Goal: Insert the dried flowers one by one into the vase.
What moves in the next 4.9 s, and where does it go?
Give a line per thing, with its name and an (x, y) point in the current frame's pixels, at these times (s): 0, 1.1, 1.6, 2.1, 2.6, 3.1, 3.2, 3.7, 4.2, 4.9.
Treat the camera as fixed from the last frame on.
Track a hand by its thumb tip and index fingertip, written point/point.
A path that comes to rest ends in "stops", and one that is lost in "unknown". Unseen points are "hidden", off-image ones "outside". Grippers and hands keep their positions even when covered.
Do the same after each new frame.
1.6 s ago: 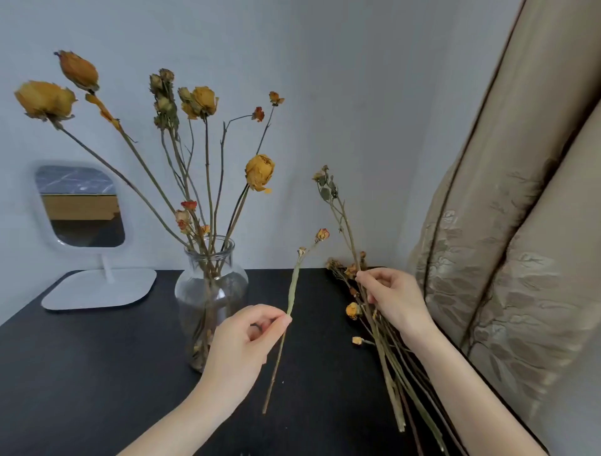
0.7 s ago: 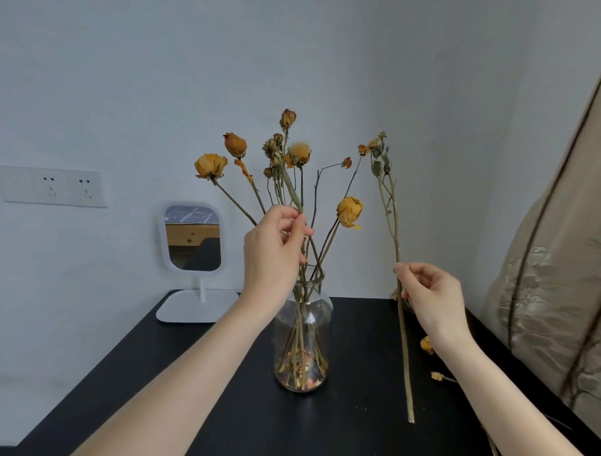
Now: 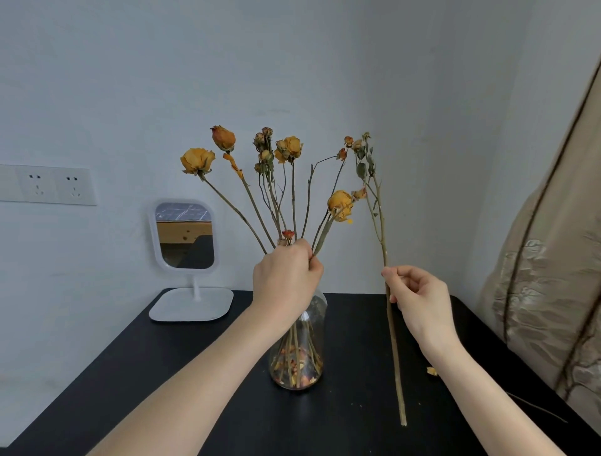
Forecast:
short dried stem with small orange bud and long leaf: (317, 247) (310, 256) (306, 275) stops
long leafy dried stem with green buds: (387, 279) (390, 281) (388, 279) (386, 161) (340, 130) (306, 172) (302, 185) (287, 233) (280, 238) (277, 239)
left hand: (319, 252)/(313, 252) (316, 251)/(308, 263) (313, 288)/(302, 294) (321, 289)/(292, 274) (307, 298)/(291, 277) (307, 299)/(286, 271) (307, 298)/(286, 272) (306, 298)/(285, 273) (306, 299)/(287, 272) (286, 326)/(270, 307)
right hand: (386, 267)/(382, 277) (389, 271)/(385, 281) (388, 270)/(384, 280) (384, 174)/(374, 183) (338, 136)/(327, 146) (302, 188)/(296, 194) (297, 198)/(293, 207) (288, 240)/(292, 250) (284, 229)/(284, 238) (350, 312)/(347, 314)

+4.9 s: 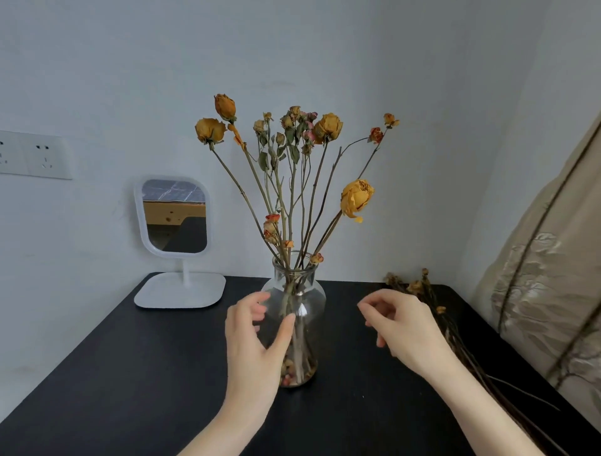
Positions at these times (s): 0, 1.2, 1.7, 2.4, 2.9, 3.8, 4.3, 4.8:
thin forked dried stem with tiny bud: hidden (462, 375) (420, 357) (412, 359) (411, 337) (270, 97) (295, 197) (296, 201)
dark dried stem with two red-orange buds: hidden hidden (468, 373) (475, 366) (491, 289) (386, 171) (394, 185) (388, 195)
left hand: (293, 318)/(277, 297) (466, 375)/(467, 390) (425, 351)/(429, 363) (415, 355)/(420, 365) (412, 338)/(422, 342) (291, 123)/(285, 123) (300, 198)/(296, 191) (306, 200)/(300, 199)
right hand: (360, 303)/(357, 305) (463, 366)/(473, 378) (457, 366)/(463, 369) (473, 360)/(478, 368) (485, 282)/(485, 289) (382, 168)/(376, 182) (391, 179)/(386, 192) (386, 192)/(379, 201)

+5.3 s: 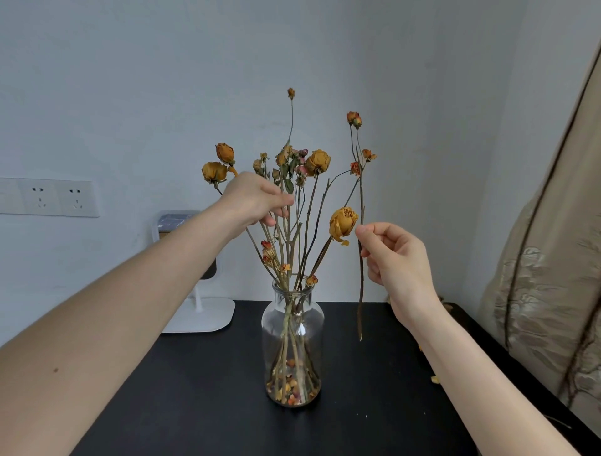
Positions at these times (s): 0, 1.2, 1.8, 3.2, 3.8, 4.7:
thin forked dried stem with tiny bud: (285, 199) (292, 247) (293, 247) hidden hidden hidden
dark dried stem with two red-orange buds: (362, 228) (357, 233) (353, 236) (333, 213) (311, 282) (310, 276)
left hand: (297, 193)/(292, 204) (308, 236)/(294, 239) (305, 230)/(286, 224) (318, 306)/(298, 286) (318, 305)/(301, 287) (318, 305)/(296, 283)
right hand: (358, 224)/(355, 233) (354, 230)/(350, 239) (349, 232)/(346, 240) (325, 209)/(323, 216) (303, 276)/(305, 278) (306, 256)/(308, 255)

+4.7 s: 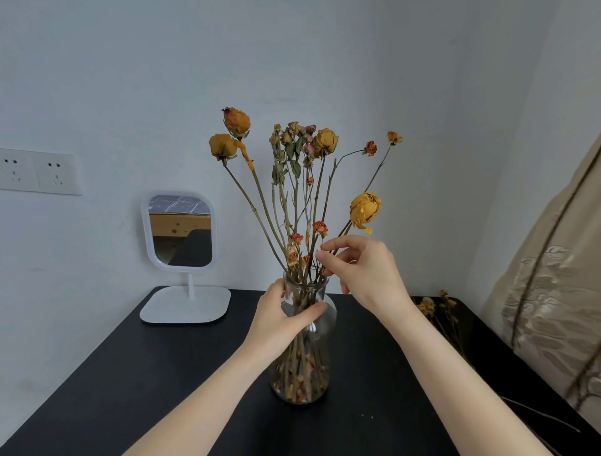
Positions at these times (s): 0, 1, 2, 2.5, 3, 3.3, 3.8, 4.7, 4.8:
yellow dried rose on curved stem: hidden (484, 416) (455, 407) (451, 415) (436, 419) (437, 417) (435, 422) (459, 424) (459, 425)
long thick dried stem with pale buds: hidden (489, 410) (489, 388) (480, 389) (466, 377) (475, 368) (470, 384) (447, 396) (447, 396)
left hand: (327, 301)/(301, 275) (470, 382)/(465, 396) (447, 373)/(440, 379) (438, 381)/(435, 387) (425, 387)/(424, 390) (426, 380)/(427, 386) (429, 386)/(427, 392) (449, 388)/(438, 397) (451, 387)/(437, 394)
right hand: (317, 247)/(319, 246) (489, 388)/(494, 388) (479, 374)/(480, 384) (478, 383)/(480, 394) (460, 374)/(467, 377) (466, 360)/(470, 367) (464, 378)/(469, 390) (458, 384)/(462, 392) (455, 384)/(460, 397)

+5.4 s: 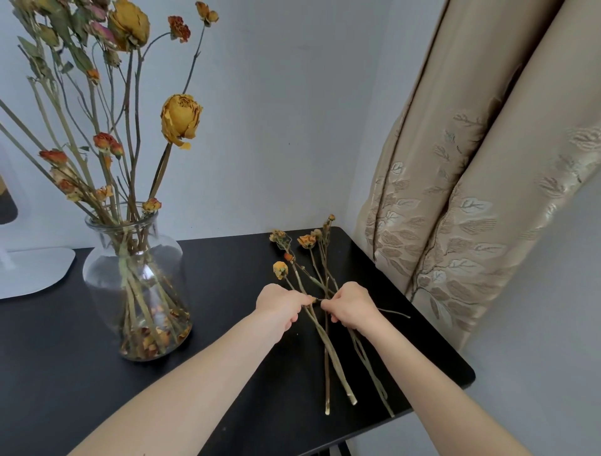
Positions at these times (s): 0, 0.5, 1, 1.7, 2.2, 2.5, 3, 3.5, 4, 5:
yellow dried rose on curved stem: (316, 326) (290, 344) (285, 345) (271, 340) (275, 326) (246, 304) (53, 166) outside (78, 149) (108, 191)
long thick dried stem with pale buds: (309, 308) (288, 325) (290, 326) (284, 319) (291, 306) (289, 268) (211, 143) (202, 139) (204, 164) (207, 181)
brown dried stem with small buds: (326, 310) (335, 315) (329, 324) (329, 324) (329, 324) (329, 324) (329, 324) (329, 324) hidden hidden
left hand: (311, 298)/(305, 304) (290, 317)/(282, 320) (291, 314)/(284, 321) (286, 308)/(276, 315) (292, 298)/(289, 301) (259, 271)/(264, 271) (42, 155)/(55, 145) outside/(9, 21) (78, 113)/(81, 124) (117, 109)/(101, 62)
right hand: (321, 302)/(327, 311) (333, 302)/(336, 315) (351, 311)/(354, 313) (354, 299)/(358, 302) (283, 264)/(273, 278) (285, 216)/(277, 233) (213, 100)/(195, 131) (202, 100)/(185, 131) (202, 123)/(188, 152) (203, 138)/(190, 165)

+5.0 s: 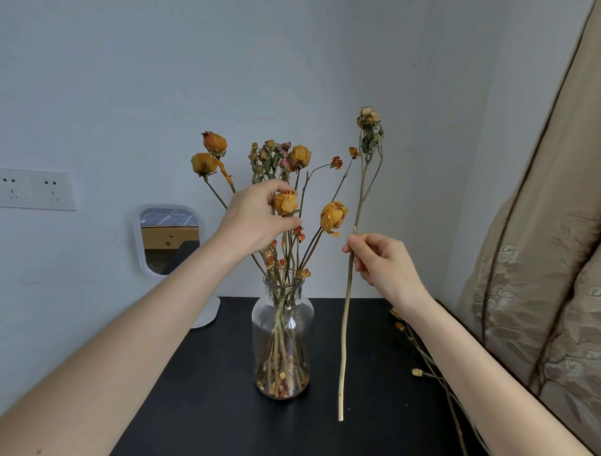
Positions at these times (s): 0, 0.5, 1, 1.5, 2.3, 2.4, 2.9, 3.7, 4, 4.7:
yellow dried rose on curved stem: (285, 263) (284, 278) (283, 294) stops
long thick dried stem with pale buds: (351, 260) (347, 262) (352, 253) (374, 135) (330, 148) (317, 166) (302, 192) (309, 186) (301, 208) (292, 229)
left hand: (303, 215)/(296, 188) (301, 218)/(292, 206) (236, 230)/(243, 235) (301, 299)/(285, 279) (305, 300)/(279, 277) (305, 300)/(279, 278) (303, 300)/(280, 278) stops
right hand: (351, 231)/(342, 250) (347, 234)/(338, 252) (353, 227)/(342, 245) (376, 119)/(362, 140) (333, 133)/(321, 151) (318, 151)/(309, 170) (294, 189)/(298, 203) (306, 179)/(302, 193) (296, 210)/(299, 222) (285, 202)/(296, 219)

